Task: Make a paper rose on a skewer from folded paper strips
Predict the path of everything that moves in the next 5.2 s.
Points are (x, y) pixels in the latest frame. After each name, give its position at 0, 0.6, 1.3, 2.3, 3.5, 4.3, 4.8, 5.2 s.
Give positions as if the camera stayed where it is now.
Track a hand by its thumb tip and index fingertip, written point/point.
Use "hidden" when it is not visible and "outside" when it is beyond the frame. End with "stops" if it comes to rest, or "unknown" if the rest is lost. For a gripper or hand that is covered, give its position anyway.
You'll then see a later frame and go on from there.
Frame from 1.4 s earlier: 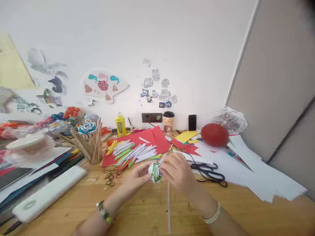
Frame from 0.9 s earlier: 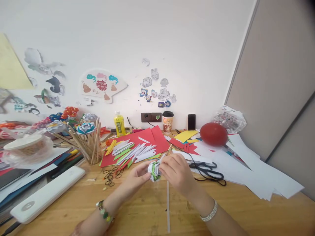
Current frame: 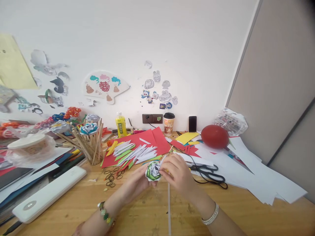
left hand: (150, 168)/(158, 169) (149, 164)/(157, 174) (150, 163)/(158, 172) (151, 165)/(157, 171) (151, 165)/(156, 166) (150, 164)/(155, 163) (150, 166)/(155, 163) (150, 166)/(156, 165)

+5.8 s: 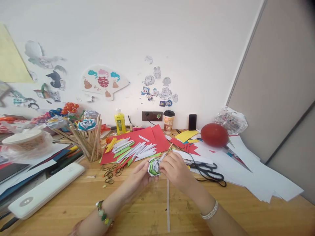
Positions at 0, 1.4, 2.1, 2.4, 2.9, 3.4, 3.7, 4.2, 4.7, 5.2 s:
left hand: (151, 163)/(157, 165) (149, 163)/(155, 164) (151, 164)/(156, 165) (150, 164)/(154, 158) (150, 163)/(154, 159) (151, 164)/(153, 159) (151, 166)/(154, 159) (154, 169)/(149, 160) stops

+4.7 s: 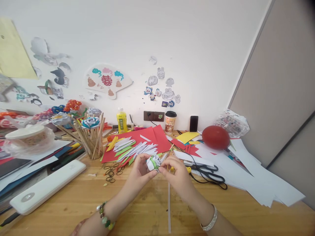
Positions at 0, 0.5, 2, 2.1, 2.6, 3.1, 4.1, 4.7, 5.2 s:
white and green paper rose: (154, 164) (154, 164) (154, 161) (154, 162) (155, 163) (155, 163) (152, 155) (156, 163) (156, 163)
left hand: (157, 170)/(150, 158) (157, 170)/(150, 159) (156, 169)/(150, 156) (156, 170)/(150, 157) (157, 171)/(151, 158) (156, 171)/(151, 158) (149, 157)/(147, 150) (158, 170)/(153, 156) (157, 170)/(153, 157)
right hand: (161, 167)/(162, 171) (160, 169)/(161, 171) (163, 165)/(160, 165) (162, 164)/(160, 167) (163, 165)/(161, 169) (162, 166)/(162, 169) (157, 173)/(153, 170) (163, 165)/(160, 168) (163, 164)/(162, 168)

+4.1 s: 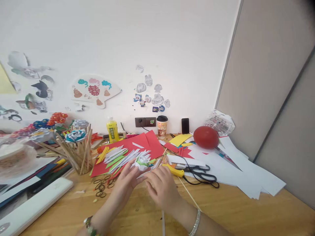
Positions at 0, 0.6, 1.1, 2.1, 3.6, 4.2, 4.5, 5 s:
white and green paper rose: (143, 163) (147, 170) (147, 171) (147, 171) (146, 171) stops
left hand: (139, 166)/(138, 158) (149, 178)/(144, 164) (149, 178)/(144, 165) (148, 176)/(146, 165) (149, 176)/(145, 164) (149, 177)/(146, 164) (148, 177)/(145, 162) (146, 173)/(142, 163)
right hand: (149, 181)/(144, 179) (154, 172)/(152, 175) (155, 171)/(154, 175) (154, 170)/(154, 172) (153, 176)/(150, 175) (154, 176)/(151, 176) (155, 173)/(153, 175) (154, 172)/(152, 176)

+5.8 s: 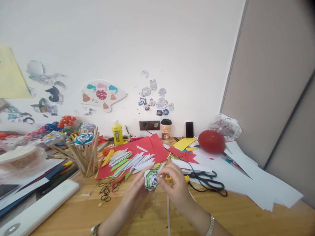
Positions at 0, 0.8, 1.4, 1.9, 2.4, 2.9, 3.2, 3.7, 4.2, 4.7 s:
white and green paper rose: (152, 179) (151, 183) (151, 185) (152, 185) (152, 184) (151, 184) (150, 184) (146, 186) (149, 177) (147, 180)
left hand: (145, 176)/(153, 167) (148, 176)/(156, 171) (150, 176)/(157, 178) (150, 177)/(158, 174) (149, 176)/(156, 175) (147, 176)/(155, 173) (148, 174)/(156, 175) (148, 174)/(150, 177) unknown
right hand: (159, 176)/(158, 177) (157, 182)/(157, 176) (155, 181)/(156, 178) (155, 184)/(157, 178) (155, 189)/(155, 177) (156, 188)/(155, 178) (159, 180)/(157, 174) (153, 183)/(151, 180) (154, 184)/(152, 171) (157, 185)/(152, 171)

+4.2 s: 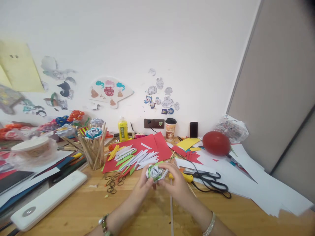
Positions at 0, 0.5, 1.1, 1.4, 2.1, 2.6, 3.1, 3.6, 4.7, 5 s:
white and green paper rose: (155, 173) (152, 176) (156, 181) (156, 182) (156, 182) (156, 183) (157, 184) (153, 178) (157, 186) (157, 186)
right hand: (159, 180)/(158, 168) (162, 182)/(158, 167) (162, 174)/(161, 175) (163, 174)/(163, 177) (164, 173)/(161, 179) (164, 173)/(160, 177) (165, 173)/(162, 178) (165, 171)/(163, 174) (163, 175)/(162, 178) (163, 174)/(163, 177)

